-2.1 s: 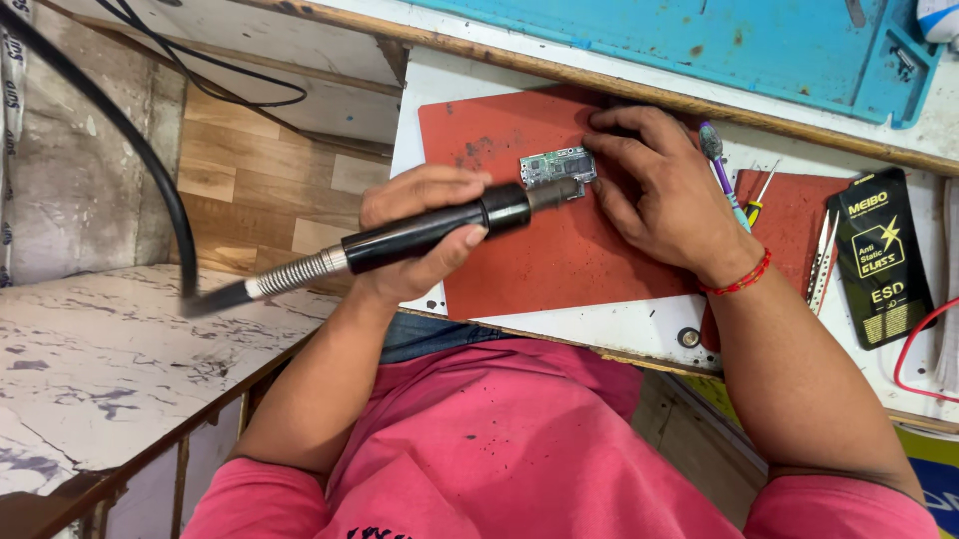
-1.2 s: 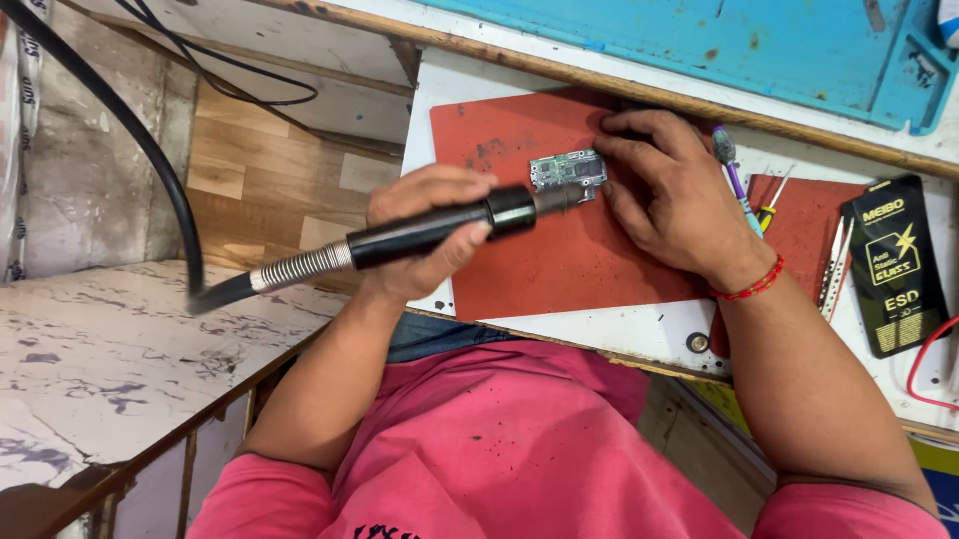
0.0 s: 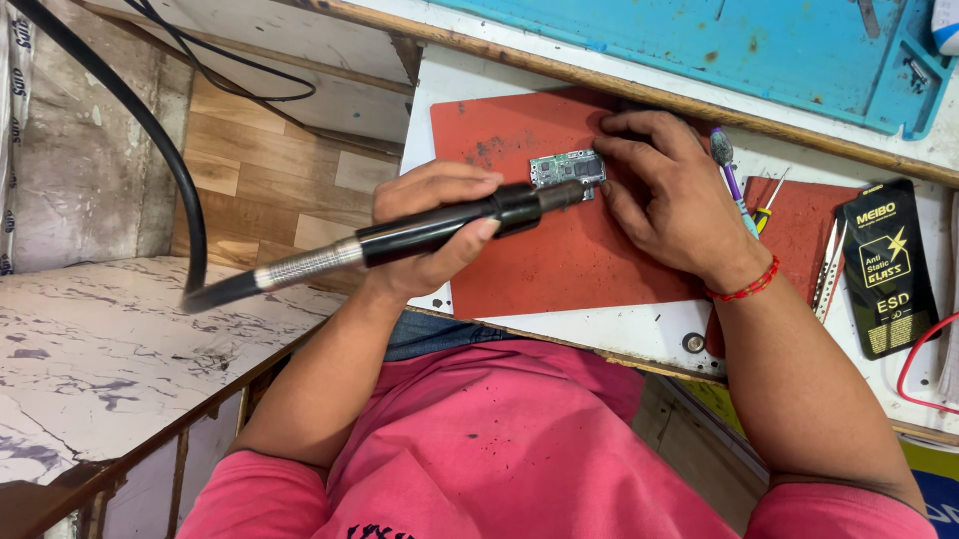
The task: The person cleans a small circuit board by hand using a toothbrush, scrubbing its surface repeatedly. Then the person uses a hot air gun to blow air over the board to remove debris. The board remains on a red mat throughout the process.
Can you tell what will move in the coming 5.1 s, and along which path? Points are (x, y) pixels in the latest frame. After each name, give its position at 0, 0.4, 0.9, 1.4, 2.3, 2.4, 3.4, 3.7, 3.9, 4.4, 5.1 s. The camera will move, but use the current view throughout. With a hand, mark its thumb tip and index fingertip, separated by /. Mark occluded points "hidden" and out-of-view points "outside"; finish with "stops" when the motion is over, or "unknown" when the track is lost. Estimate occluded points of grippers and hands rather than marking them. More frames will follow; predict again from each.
black hot air gun: (450, 226) (415, 228) (408, 233) (412, 265) (398, 244) (415, 259) (411, 254) (397, 233) (405, 246) (407, 238) (401, 231)
small green circuit board: (568, 174) (569, 175) (575, 169) (569, 172) (565, 176) (566, 169) (561, 174) (556, 183) stops
left hand: (488, 224)/(486, 186) (457, 220)/(454, 188) (448, 227)/(440, 192) (455, 259)/(445, 213) (444, 242)/(435, 206) (446, 244)/(438, 207) (442, 237)/(435, 207) (434, 230)/(427, 197) (436, 230)/(430, 195) (447, 235)/(438, 195) (439, 216)/(431, 177)
right hand: (610, 187)/(598, 140) (612, 183)/(604, 135) (599, 197)/(597, 139) (607, 195)/(598, 133) (609, 178)/(599, 137) (610, 179)/(601, 136) (602, 184)/(590, 141) (598, 194)/(585, 151) (599, 192)/(584, 149) (592, 202)/(580, 156) (594, 190)/(578, 151)

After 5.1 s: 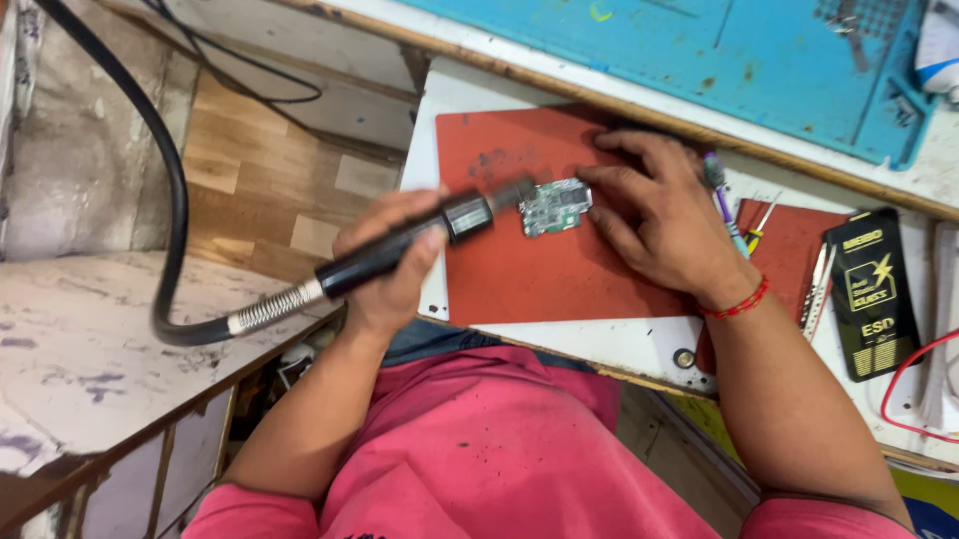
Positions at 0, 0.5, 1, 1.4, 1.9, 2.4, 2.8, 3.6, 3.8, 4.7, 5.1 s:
black hot air gun: (406, 247) (409, 249) (407, 250) (431, 276) (430, 269) (420, 256) (434, 271) (412, 247) (410, 252) (428, 267) (431, 258)
left hand: (444, 234)/(436, 195) (445, 238)/(438, 202) (446, 238)/(441, 204) (466, 263)/(458, 222) (464, 258)/(455, 219) (456, 245)/(448, 209) (468, 266)/(460, 222) (457, 248)/(447, 208) (450, 241)/(440, 203) (462, 255)/(454, 217) (468, 260)/(463, 219)

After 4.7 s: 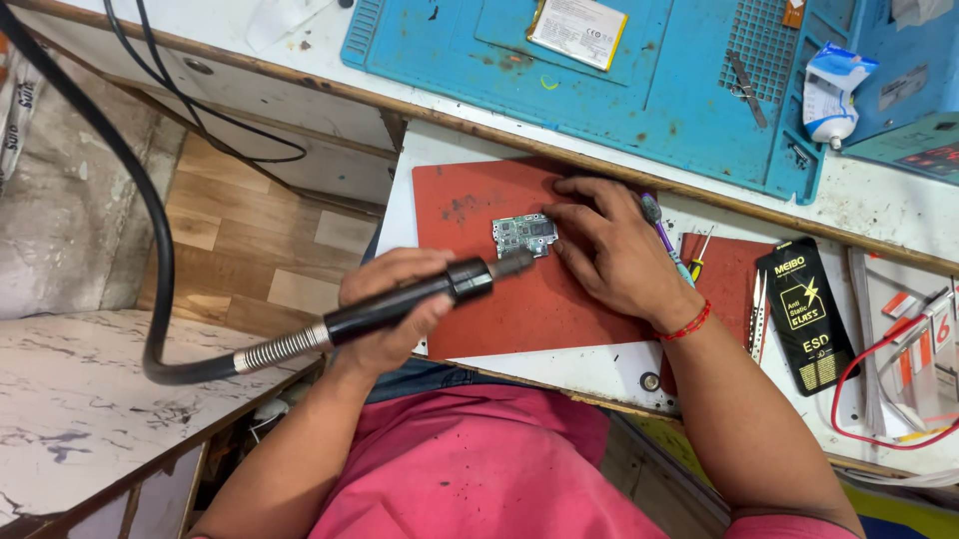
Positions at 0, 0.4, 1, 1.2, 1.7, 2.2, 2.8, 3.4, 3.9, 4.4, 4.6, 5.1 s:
black hot air gun: (409, 301) (411, 292) (401, 285) (412, 300) (402, 286) (399, 280) (412, 305) (398, 278) (398, 275) (406, 288) (399, 286) (400, 279)

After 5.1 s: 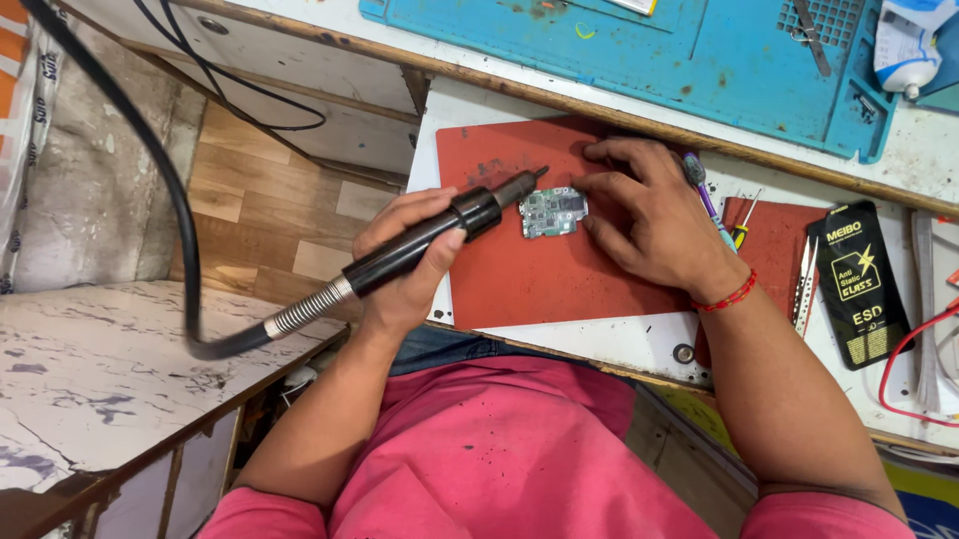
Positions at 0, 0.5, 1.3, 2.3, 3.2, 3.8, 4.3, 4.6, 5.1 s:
black hot air gun: (423, 246) (415, 249) (423, 261) (430, 250) (435, 276) (407, 242) (419, 285) (414, 271) (410, 260)
left hand: (467, 250)/(456, 216) (452, 242)/(442, 213) (454, 242)/(444, 213) (472, 255)/(461, 223) (471, 259)/(462, 234) (447, 241)/(444, 214) (451, 270)/(441, 235) (455, 260)/(438, 225) (453, 255)/(434, 220)

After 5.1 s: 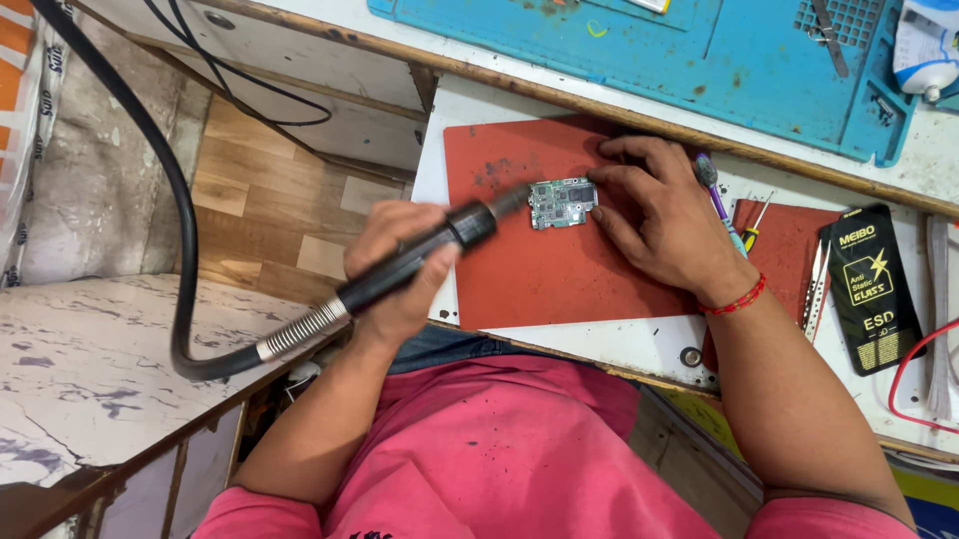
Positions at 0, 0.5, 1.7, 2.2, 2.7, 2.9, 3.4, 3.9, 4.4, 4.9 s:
black hot air gun: (418, 260) (417, 252) (429, 258) (457, 269) (417, 257) (415, 260) (424, 276) (426, 266) (427, 259) (437, 265)
left hand: (462, 256)/(443, 221) (462, 255)/(443, 217) (474, 264)/(457, 229) (495, 271)/(483, 234) (455, 248)/(447, 223) (455, 259)/(442, 229) (457, 257)/(443, 227) (465, 256)/(449, 224) (474, 267)/(460, 232) (479, 269)/(466, 234)
right hand: (598, 212)/(595, 173) (596, 218)/(589, 178) (594, 217)/(587, 179) (592, 220)/(585, 180) (576, 233)/(576, 177) (581, 224)/(585, 168) (597, 217)/(592, 160) (597, 206)/(592, 169) (594, 211)/(587, 173) (594, 212)/(586, 174)

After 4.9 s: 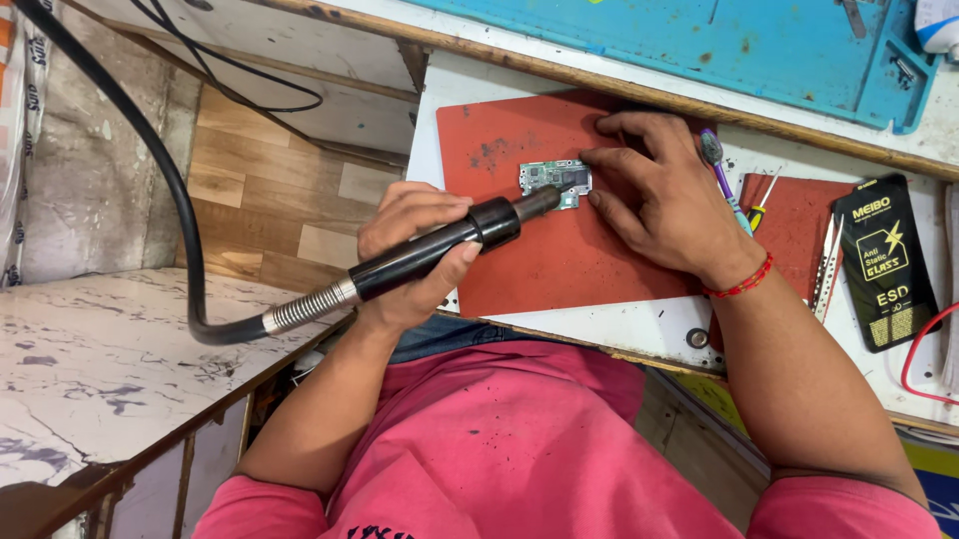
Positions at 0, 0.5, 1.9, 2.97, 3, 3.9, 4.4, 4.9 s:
black hot air gun: (436, 252) (430, 249) (421, 257) (417, 244) (413, 242) (428, 265) (421, 259) (413, 244)
small green circuit board: (554, 183) (556, 186) (556, 189) (553, 205) stops
left hand: (480, 255)/(465, 219) (477, 249)/(460, 213) (463, 248)/(446, 218) (462, 246)/(446, 218) (459, 243)/(442, 216) (465, 253)/(451, 226) (458, 245)/(444, 219) (457, 239)/(441, 217)
right hand: (597, 195)/(589, 156) (597, 194)/(589, 157) (594, 200)/(584, 162) (591, 212)/(581, 175) stops

